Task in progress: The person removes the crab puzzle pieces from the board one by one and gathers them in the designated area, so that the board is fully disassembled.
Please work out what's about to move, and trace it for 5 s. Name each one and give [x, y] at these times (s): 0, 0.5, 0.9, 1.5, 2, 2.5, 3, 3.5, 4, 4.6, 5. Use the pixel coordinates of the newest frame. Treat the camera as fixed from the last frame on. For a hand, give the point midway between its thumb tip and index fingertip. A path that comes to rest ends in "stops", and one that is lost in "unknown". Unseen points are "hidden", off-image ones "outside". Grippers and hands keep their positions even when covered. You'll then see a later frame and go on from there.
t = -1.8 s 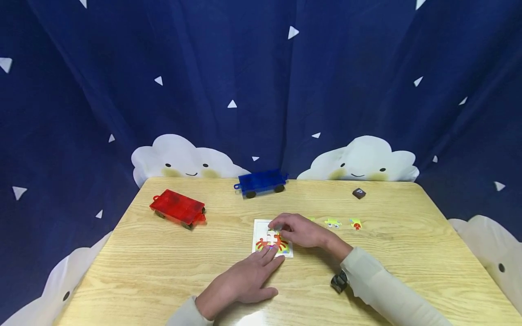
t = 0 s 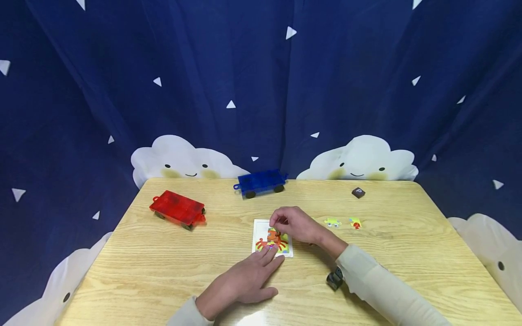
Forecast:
orange crab-body puzzle piece: [274, 235] [289, 229] [313, 227] [333, 239] [336, 241] stops
right hand: [275, 225] [293, 218] [316, 218] [334, 227] [336, 231] [336, 230] [334, 229] [305, 226] [285, 229] stops

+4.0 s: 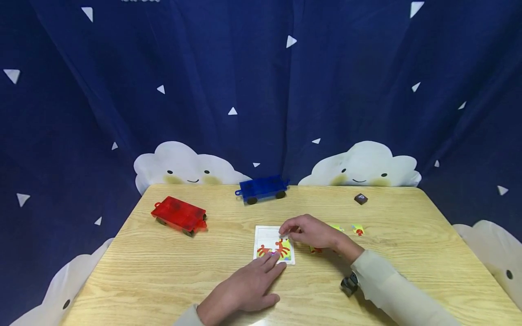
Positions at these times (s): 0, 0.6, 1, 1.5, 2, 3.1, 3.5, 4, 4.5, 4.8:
yellow and orange puzzle piece: [284, 244] [284, 244] [284, 243] [283, 243] [284, 243] [317, 240] [347, 243] [362, 249] stops
right hand: [287, 235] [284, 238] [284, 237] [282, 237] [282, 238] [316, 232] [345, 235] [358, 240] stops

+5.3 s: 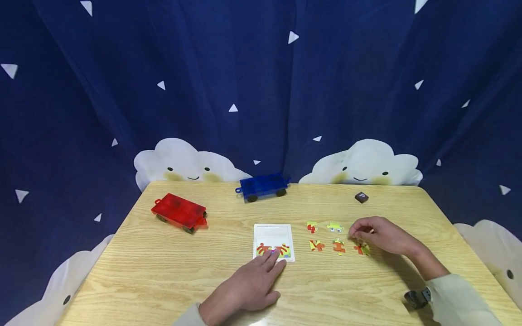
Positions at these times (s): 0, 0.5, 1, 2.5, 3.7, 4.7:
red crab-leg corner puzzle piece: [262, 250] [262, 250] hidden [263, 249] [265, 248] [275, 247]
left hand: [285, 277] [286, 276] [275, 257] [263, 242] stops
right hand: [353, 234] [304, 229] [286, 229] [269, 244] [270, 246] [279, 238]

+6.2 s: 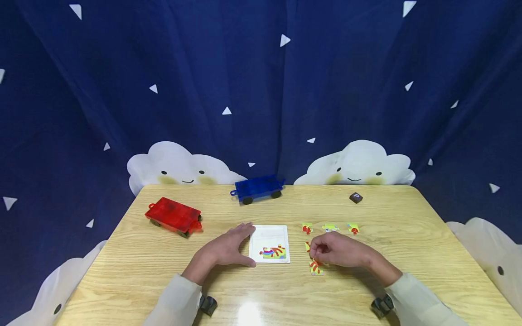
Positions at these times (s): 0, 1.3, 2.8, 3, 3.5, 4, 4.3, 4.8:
rainbow-striped puzzle piece: [268, 254] [268, 254] [268, 253] [268, 253] [268, 255] [269, 256] [270, 254] [293, 255]
right hand: [315, 257] [274, 248] [271, 250] [271, 250] [268, 249] [267, 249] [269, 248] [291, 247]

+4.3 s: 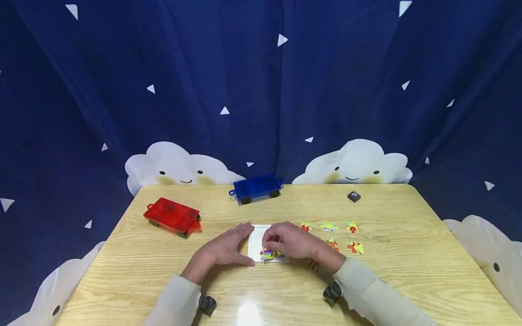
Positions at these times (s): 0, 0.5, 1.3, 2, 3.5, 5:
rainbow-striped puzzle piece: [268, 254] [291, 254] [337, 267] stops
right hand: [267, 247] [290, 246] [334, 258] [336, 261] [281, 246] [285, 238]

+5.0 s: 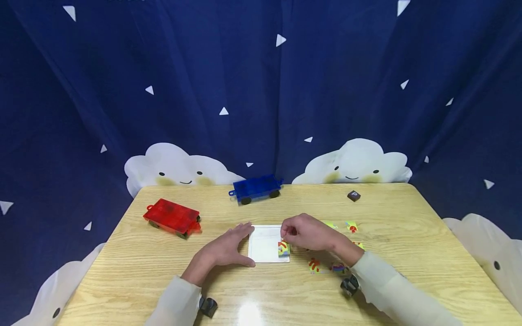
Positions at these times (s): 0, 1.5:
yellow, red and blue corner puzzle piece: [284, 249] [362, 269]
right hand: [285, 238] [362, 257]

